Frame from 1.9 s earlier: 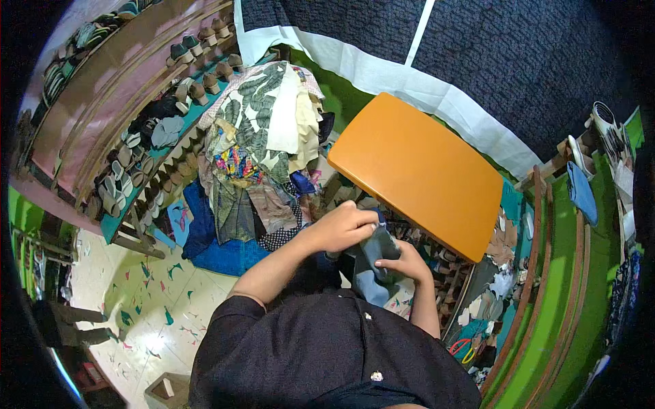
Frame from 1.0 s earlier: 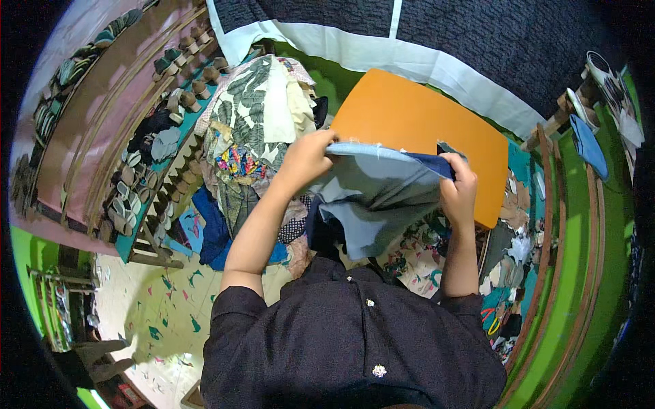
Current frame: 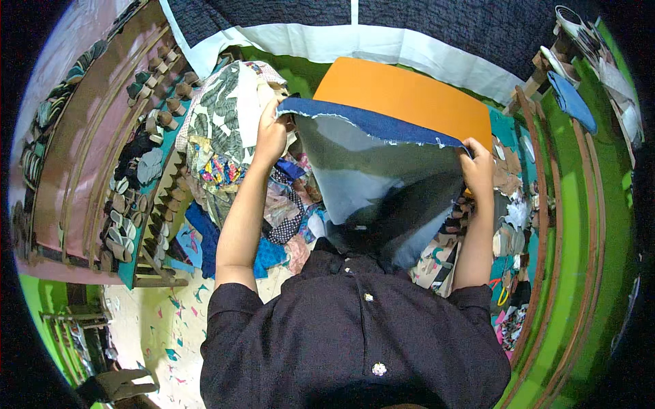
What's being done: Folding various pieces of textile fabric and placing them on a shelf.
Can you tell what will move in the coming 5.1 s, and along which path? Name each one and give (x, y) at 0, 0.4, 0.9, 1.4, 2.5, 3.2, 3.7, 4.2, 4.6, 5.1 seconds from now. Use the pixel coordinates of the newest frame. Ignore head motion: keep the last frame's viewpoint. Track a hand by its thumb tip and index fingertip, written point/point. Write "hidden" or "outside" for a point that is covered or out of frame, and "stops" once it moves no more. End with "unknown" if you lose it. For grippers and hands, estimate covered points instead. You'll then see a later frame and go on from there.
dark blue denim fabric: (377, 179) (348, 175) (306, 191) (295, 182) (344, 158) (346, 176) (372, 203) (386, 158) (358, 149) (359, 149)
left hand: (288, 112)/(295, 104) (257, 80)/(274, 73) (211, 111)/(223, 114) (242, 124)/(247, 122) (340, 65)/(325, 66) (293, 83)/(279, 70) (378, 165)/(385, 155) (382, 84)/(391, 75) (356, 61)/(358, 59) (273, 65)/(274, 61)
right hand: (457, 155)/(461, 153) (434, 181)/(428, 169) (374, 215)/(379, 201) (338, 181)/(335, 185) (378, 184)/(383, 176) (416, 186)/(415, 179) (398, 183)/(404, 164) (386, 215)/(393, 203) (383, 230)/(383, 229) (461, 203)/(460, 199)

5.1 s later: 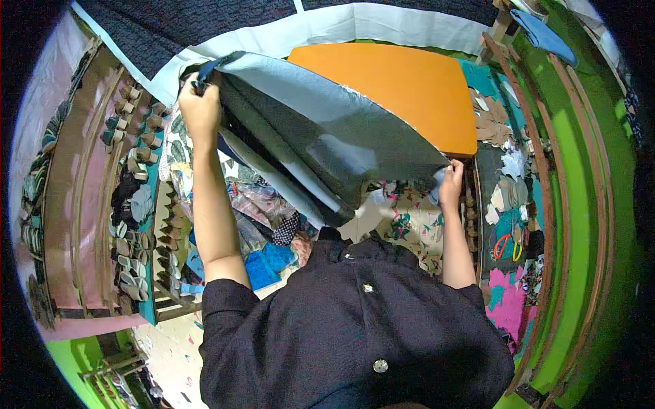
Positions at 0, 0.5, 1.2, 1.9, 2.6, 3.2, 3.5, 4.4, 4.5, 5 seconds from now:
dark blue denim fabric: (322, 138) (355, 159) (399, 182) (353, 174) (345, 198) (331, 214) (342, 214) stops
left hand: (211, 81)/(213, 77) (260, 101)/(259, 104) (299, 118)/(297, 109) (331, 142)/(339, 125) (333, 155)/(331, 141) (325, 173)/(332, 178) (334, 185)/(341, 176) (332, 184)/(335, 175) (332, 186)/(337, 176) (341, 195)/(342, 182)
right hand: (449, 166)/(448, 162) (484, 188)/(481, 188) (499, 179)/(487, 172) (362, 173)/(364, 171) (358, 172)/(348, 156) (341, 208)/(339, 199) (334, 188)/(336, 181) (343, 177)/(344, 175) (343, 176)/(345, 174) (336, 181)/(336, 178)

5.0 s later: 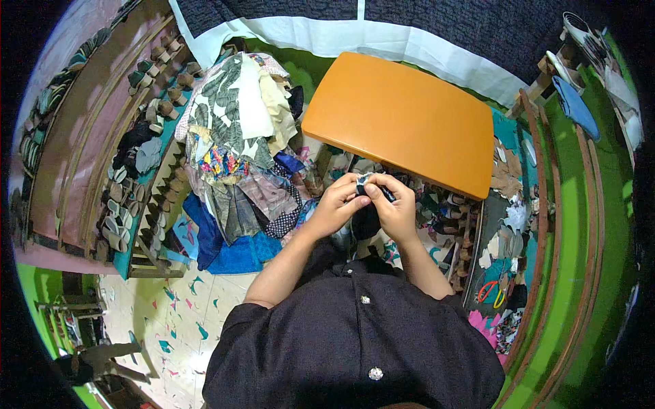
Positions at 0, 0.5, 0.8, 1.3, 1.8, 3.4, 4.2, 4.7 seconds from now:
dark blue denim fabric: (364, 217) (360, 215) (353, 209) (346, 188) (334, 153) (274, 176) (329, 206) (339, 219)
left hand: (367, 201)/(370, 189) (358, 191)/(360, 184) (338, 172)/(340, 169) (324, 140)/(331, 136) (271, 64)/(277, 53) (210, 89)/(211, 81) (187, 172)/(194, 167) (185, 208)/(190, 204)
right hand: (369, 186)/(368, 184) (369, 183)/(371, 182) (363, 208)/(366, 196) (367, 204)/(368, 182) (361, 232)/(362, 205) (332, 254)/(356, 231) (463, 209)/(463, 200) (488, 211)/(484, 202)

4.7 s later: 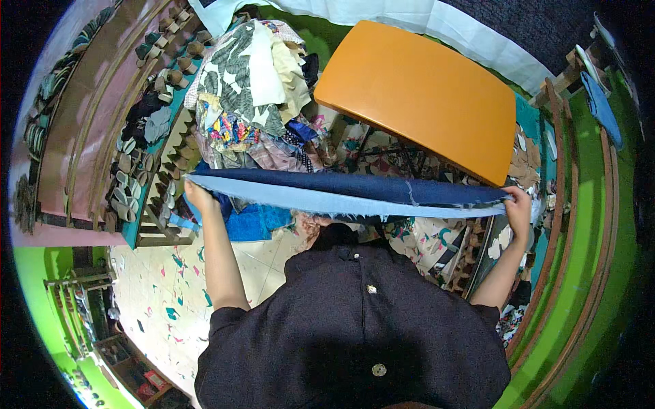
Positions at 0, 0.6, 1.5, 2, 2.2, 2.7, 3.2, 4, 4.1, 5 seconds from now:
dark blue denim fabric: (348, 194) (357, 210) (356, 269) (365, 251) (378, 222) (448, 102) (448, 58) (425, 89) (423, 94) (423, 102)
left hand: (190, 176)/(195, 172) (195, 184)/(204, 182) (173, 171)/(182, 162) (192, 142)/(196, 139) (208, 113)/(214, 115) outside outside (330, 67)/(316, 56) (325, 85)/(310, 77) (322, 101)/(314, 108)
right hand: (504, 202)/(501, 192) (530, 222)/(526, 204) (545, 274)/(544, 260) (546, 248)/(548, 232) (559, 226)/(560, 209) (600, 147)/(601, 132) (575, 93)/(577, 83) (506, 138)/(515, 134) (503, 159)/(513, 158) (490, 194)/(495, 203)

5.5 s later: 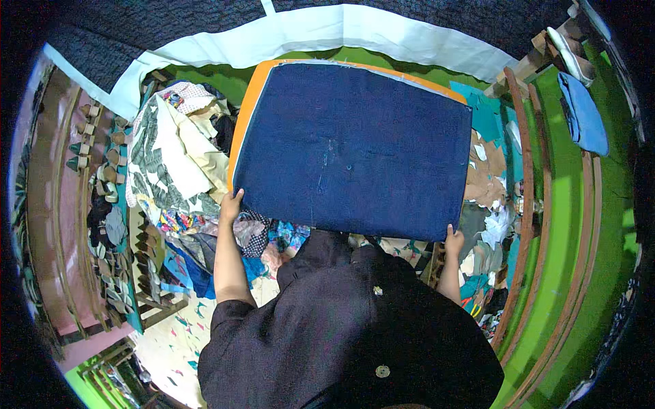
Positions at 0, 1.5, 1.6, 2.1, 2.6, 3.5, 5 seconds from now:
dark blue denim fabric: (353, 153) (363, 163) (368, 161) (363, 168) (364, 195) outside (354, 140)
left hand: (243, 190)/(242, 193) (288, 206)/(282, 202) (290, 205)/(281, 202) (279, 225)/(275, 214) (215, 196)/(215, 190) outside (247, 176)/(232, 187)
right hand: (450, 224)/(452, 236) (469, 219)/(465, 225) (469, 218)/(465, 224) (472, 223)/(468, 229) (516, 197)/(510, 196) (592, 77)/(590, 74) (456, 196)/(456, 203)

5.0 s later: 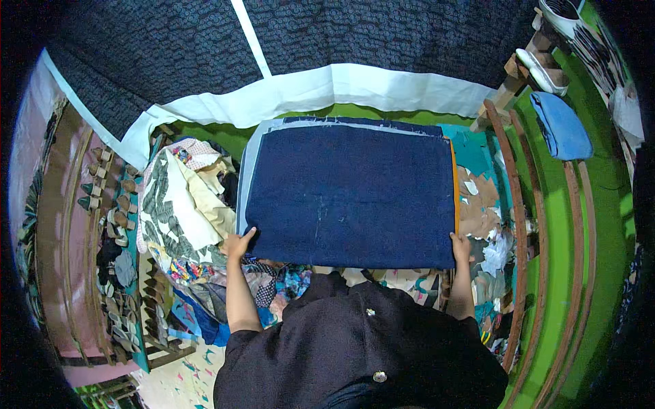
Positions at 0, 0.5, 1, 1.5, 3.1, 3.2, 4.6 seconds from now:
dark blue denim fabric: (351, 194) (355, 195) (360, 180) (362, 177) (348, 194) (348, 194) (350, 188)
left hand: (254, 232)/(241, 241) (276, 178)/(267, 169) (399, 155)/(409, 135) (302, 142)/(301, 132) (287, 242)/(281, 221) (285, 246)/(277, 224) (266, 159)/(258, 156)
right hand: (452, 234)/(453, 240) (449, 177)/(454, 177) (450, 160)/(448, 156) (463, 153)/(462, 148) (424, 243)/(436, 226) (426, 246)/(440, 227) (445, 161)/(451, 161)

